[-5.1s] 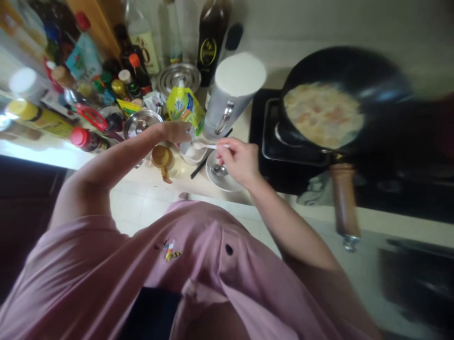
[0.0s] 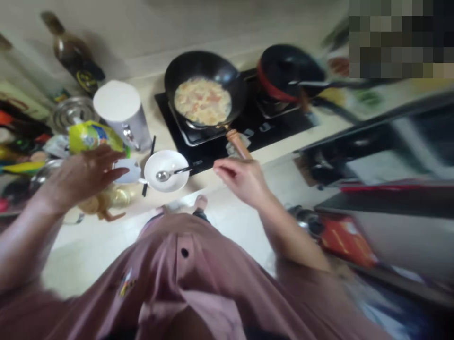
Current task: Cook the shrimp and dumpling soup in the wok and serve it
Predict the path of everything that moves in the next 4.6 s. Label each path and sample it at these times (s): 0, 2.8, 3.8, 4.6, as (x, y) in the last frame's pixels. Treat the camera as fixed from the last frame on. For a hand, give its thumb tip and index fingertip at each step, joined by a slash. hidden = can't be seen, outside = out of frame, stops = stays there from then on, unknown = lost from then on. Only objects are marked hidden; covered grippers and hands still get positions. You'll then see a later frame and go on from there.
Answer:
black wok with wooden handle: (205, 93) (237, 103) (222, 95) (221, 97)
metal spoon with black handle: (171, 174) hidden (237, 98) (221, 110)

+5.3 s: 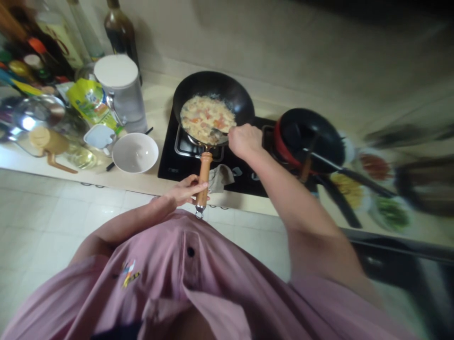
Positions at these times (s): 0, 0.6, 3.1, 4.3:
metal spoon with black handle: (221, 133) (231, 129) hidden (141, 155)
grey dishcloth: (221, 176) (221, 176) (221, 176) (212, 183)
left hand: (210, 182)/(202, 184) (209, 181)/(202, 183) (137, 172)/(130, 160) (189, 207)/(188, 193)
right hand: (234, 135)/(233, 138) (243, 130)/(243, 133) unknown

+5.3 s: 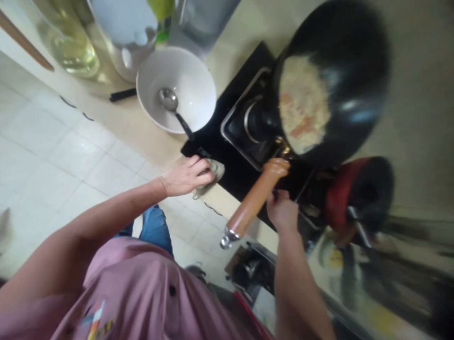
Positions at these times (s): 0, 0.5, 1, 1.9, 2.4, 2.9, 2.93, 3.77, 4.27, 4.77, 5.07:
grey dishcloth: (211, 174) (214, 169) (211, 172) (353, 204) (319, 133) (326, 142) (323, 145) (298, 229) (302, 206) (294, 186) (284, 192)
silver stove knob: (275, 195) (278, 198) (293, 196) (273, 185) stops
left hand: (204, 177)/(210, 177) (211, 180)/(218, 182) (205, 178)/(211, 176) (187, 205)/(187, 195) (163, 207)/(156, 197) (170, 206)/(161, 198) (172, 205)/(163, 198) (176, 194)/(170, 184) (175, 194)/(169, 184) (167, 194)/(161, 184) (169, 194)/(163, 184)
right hand: (268, 192)/(276, 193) (274, 194)/(282, 198) (273, 197)/(291, 192) (349, 203)/(367, 190) (287, 137)/(291, 124) (307, 136)/(301, 135) (302, 141)/(296, 139) (298, 232)/(295, 218) (290, 214)/(294, 200) (272, 177)/(271, 176) (266, 191)/(270, 183)

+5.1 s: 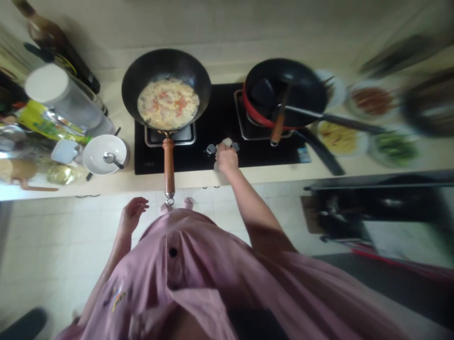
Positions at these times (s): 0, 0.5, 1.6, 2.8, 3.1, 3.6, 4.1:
black wok with wooden handle: (167, 92) (167, 92) (167, 98) (165, 103) stops
grey dishcloth: (226, 146) (223, 168) (267, 161) stops
spatula with wooden handle: (282, 113) (282, 113) (288, 110) (204, 73) (196, 77) (183, 83) (170, 89)
left hand: (146, 203)/(145, 201) (152, 199)/(151, 197) (170, 172)/(174, 174) (184, 174)/(174, 176) (184, 174)/(174, 176) (186, 172)/(176, 176) (190, 166)/(183, 173)
right hand: (218, 155)/(219, 147) (228, 177)/(219, 171) (273, 131)/(281, 133) (233, 94)/(232, 87) (222, 94)/(222, 88) unknown

